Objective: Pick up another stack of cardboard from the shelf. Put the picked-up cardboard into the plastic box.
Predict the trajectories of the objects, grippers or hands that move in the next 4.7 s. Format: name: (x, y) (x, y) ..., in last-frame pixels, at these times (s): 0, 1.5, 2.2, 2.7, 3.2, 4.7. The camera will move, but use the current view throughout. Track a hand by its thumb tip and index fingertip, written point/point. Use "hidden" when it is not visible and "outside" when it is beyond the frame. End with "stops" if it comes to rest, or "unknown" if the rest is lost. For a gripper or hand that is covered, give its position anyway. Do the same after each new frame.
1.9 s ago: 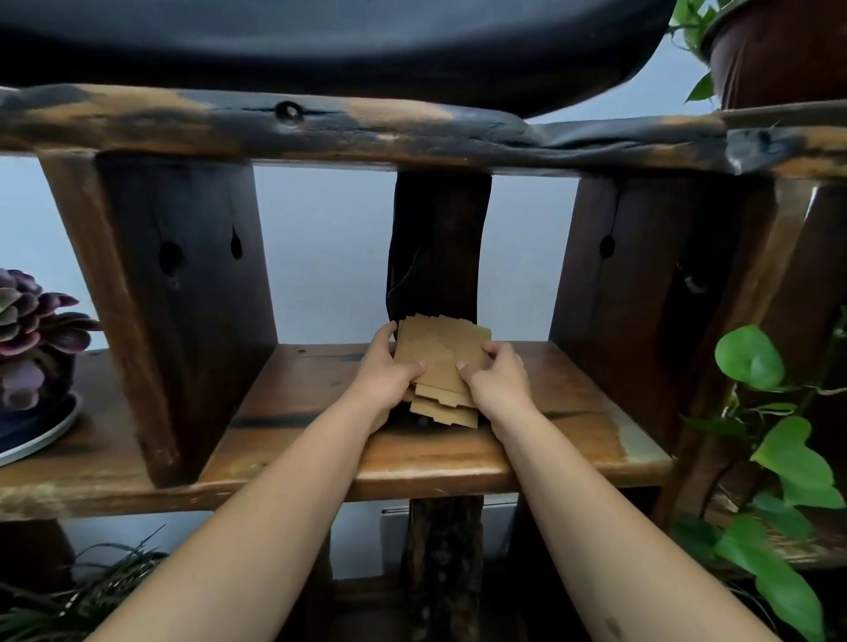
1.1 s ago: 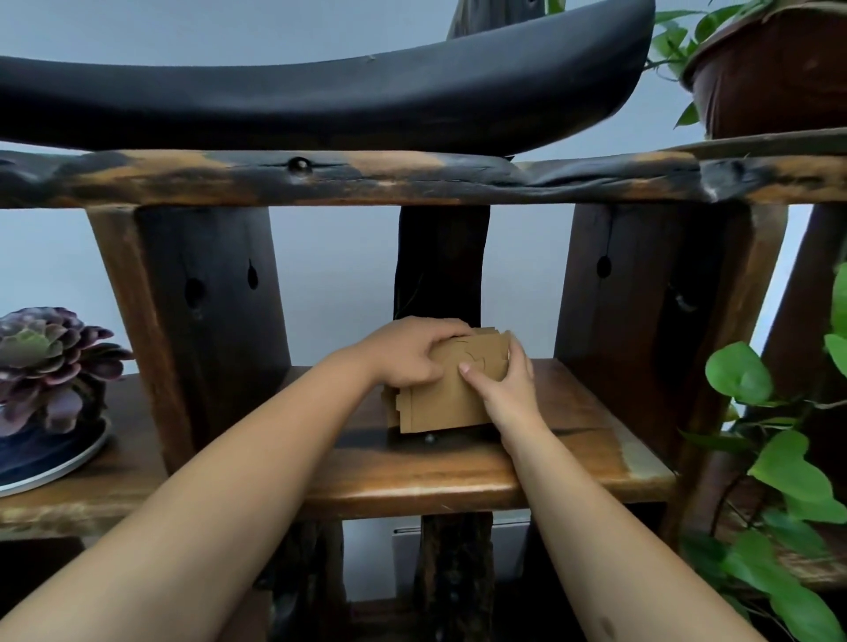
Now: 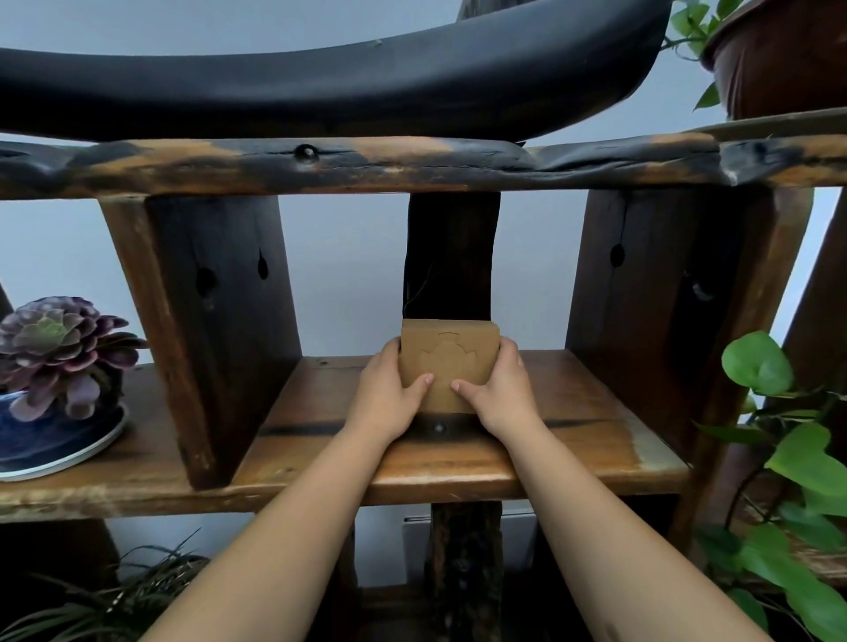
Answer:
stack of brown cardboard sheets: (449, 365) (467, 562) outside hidden hidden hidden
left hand: (429, 369)/(406, 335) (427, 588)/(396, 533) outside unknown
right hand: (451, 379)/(490, 338) (501, 595)/(507, 527) outside unknown

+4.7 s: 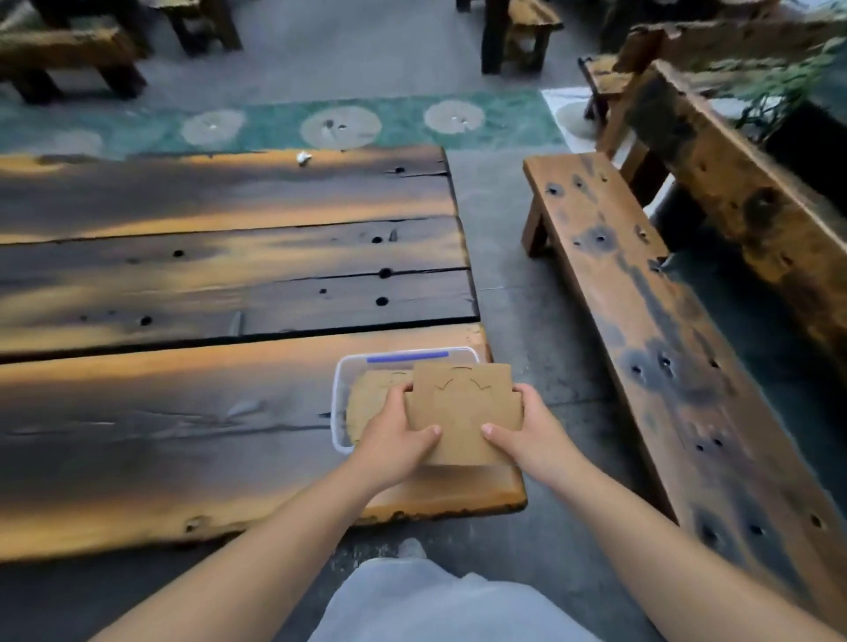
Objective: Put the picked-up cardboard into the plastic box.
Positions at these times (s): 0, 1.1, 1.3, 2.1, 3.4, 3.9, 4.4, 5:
stack of brown cardboard sheets: (462, 413) (401, 404) (401, 403) (412, 411) (425, 423) (420, 427) (421, 429) (415, 387)
clear plastic box with blue latches: (408, 402) (408, 402) (408, 402) (414, 407) (417, 416) (417, 419) (415, 420) (411, 381)
left hand: (439, 423)/(416, 382) (387, 417)/(365, 388) (392, 409)/(367, 377) (404, 406)/(380, 374) (391, 395)/(403, 413) (407, 403)/(397, 423) (409, 433)/(402, 440) (401, 404)/(385, 347)
right hand: (481, 427)/(500, 390) (411, 415)/(439, 387) (409, 416)/(442, 379) (413, 402)/(443, 377) (443, 374)/(449, 406) (432, 373)/(436, 404) (424, 375)/(437, 412) (419, 390)/(447, 352)

